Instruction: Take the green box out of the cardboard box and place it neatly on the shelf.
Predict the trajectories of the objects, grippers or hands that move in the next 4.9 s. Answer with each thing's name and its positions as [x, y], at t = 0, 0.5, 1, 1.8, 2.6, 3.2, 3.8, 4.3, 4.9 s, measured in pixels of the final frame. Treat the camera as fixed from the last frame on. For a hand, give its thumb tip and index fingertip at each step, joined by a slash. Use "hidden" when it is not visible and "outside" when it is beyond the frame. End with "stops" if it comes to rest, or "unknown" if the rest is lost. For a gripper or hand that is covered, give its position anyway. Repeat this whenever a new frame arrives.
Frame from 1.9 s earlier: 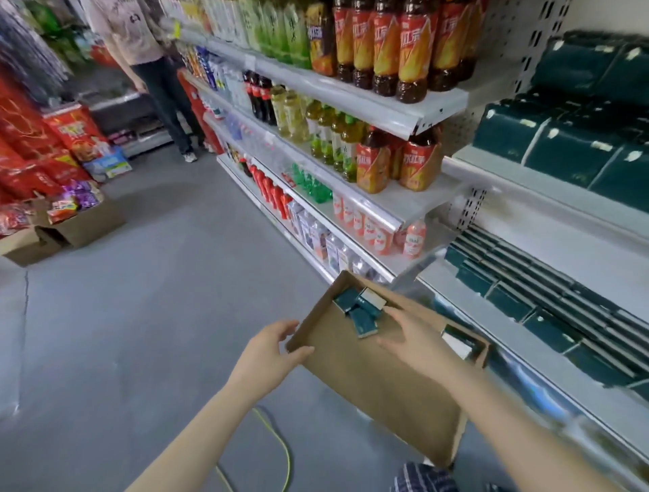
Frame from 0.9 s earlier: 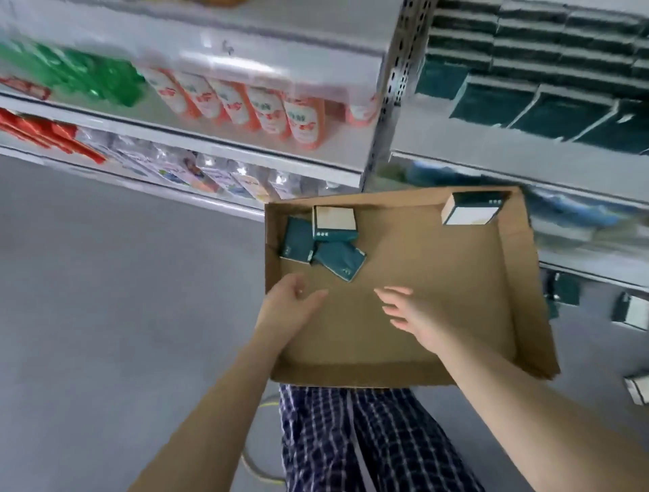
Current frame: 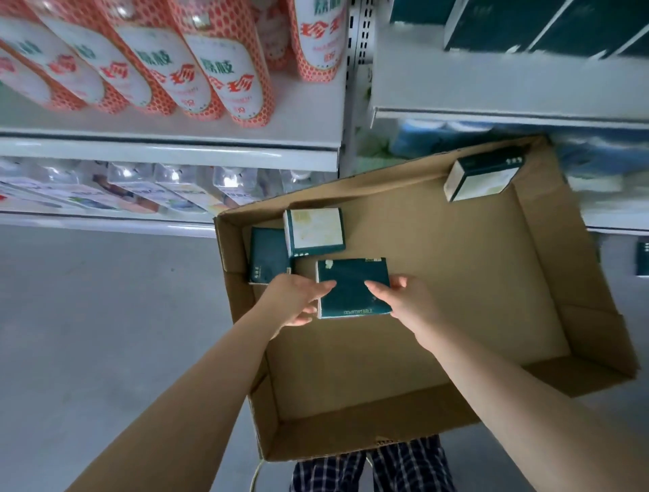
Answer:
green tissue pack: [352, 287] [450, 271] hidden hidden hidden hidden hidden hidden hidden
left hand: [332, 282]/[322, 293] [358, 270]/[329, 246] unknown
right hand: [367, 280]/[371, 289] [576, 244]/[536, 229] unknown

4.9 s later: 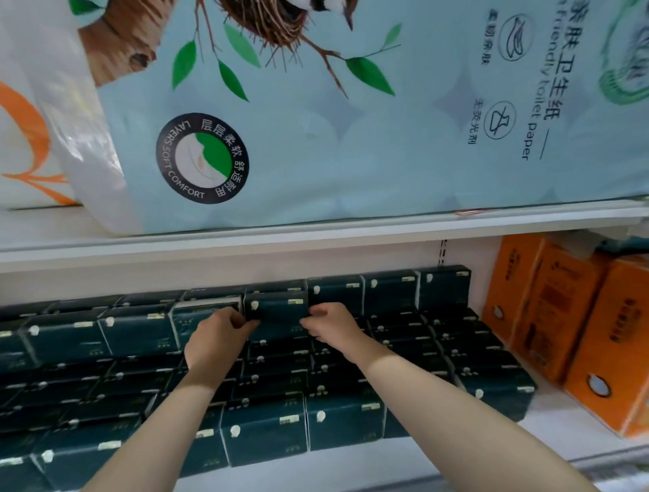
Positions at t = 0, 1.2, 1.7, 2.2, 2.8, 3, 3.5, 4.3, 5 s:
left hand: [257, 316]/[245, 325] [231, 423]/[227, 380] outside unknown
right hand: [299, 321]/[309, 309] [250, 469]/[276, 396] outside unknown

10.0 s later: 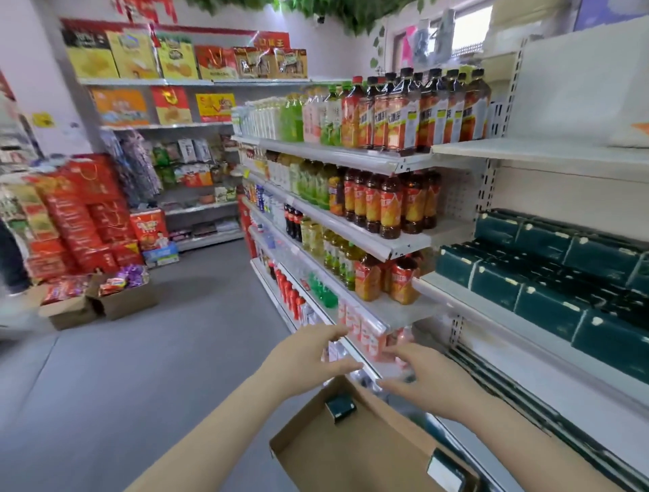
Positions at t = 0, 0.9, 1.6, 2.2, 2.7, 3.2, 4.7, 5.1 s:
green tissue pack: [341, 408] [341, 408] [341, 408] [338, 403] [341, 407] [329, 362] outside outside
left hand: [362, 360]/[349, 326] [327, 340]/[313, 328] [342, 378]/[334, 377] [333, 411]/[320, 408] [335, 401]/[330, 403] [339, 353]/[340, 344] outside outside
right hand: [376, 376]/[378, 344] [350, 343]/[351, 332] [363, 382]/[368, 375] [344, 400]/[357, 394] [349, 404]/[349, 406] [341, 367]/[358, 357] outside outside

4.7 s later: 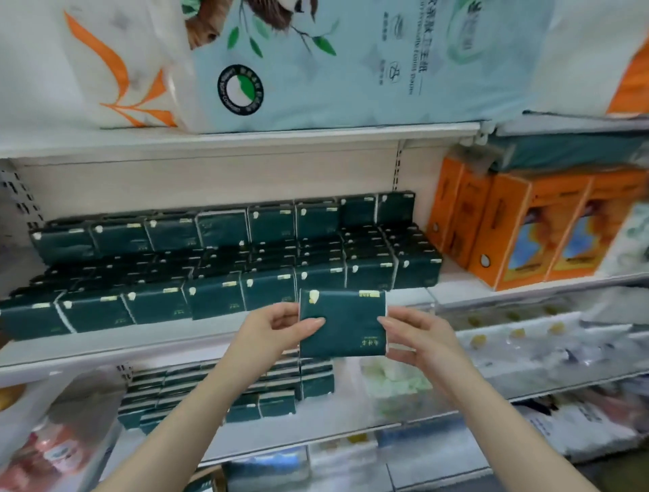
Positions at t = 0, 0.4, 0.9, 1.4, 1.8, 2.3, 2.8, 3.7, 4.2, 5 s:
green tissue pack: [343, 323] [390, 253] [379, 215] [363, 214] stops
left hand: [320, 322]/[318, 316] [374, 255]/[371, 250] [361, 221]/[351, 214] [349, 218]/[338, 218] [345, 219]/[336, 221] [343, 222]/[329, 223] [333, 241]/[316, 233] [82, 484]/[63, 472] outside [176, 487]/outside
right hand: [380, 320]/[378, 312] [419, 252]/[413, 244] [399, 211]/[398, 210] [381, 214]/[377, 208] [374, 216]/[374, 209] [380, 227]/[376, 216] [368, 243]/[369, 220] [163, 446]/[161, 401] [180, 483]/[195, 481] [204, 481]/[208, 481]

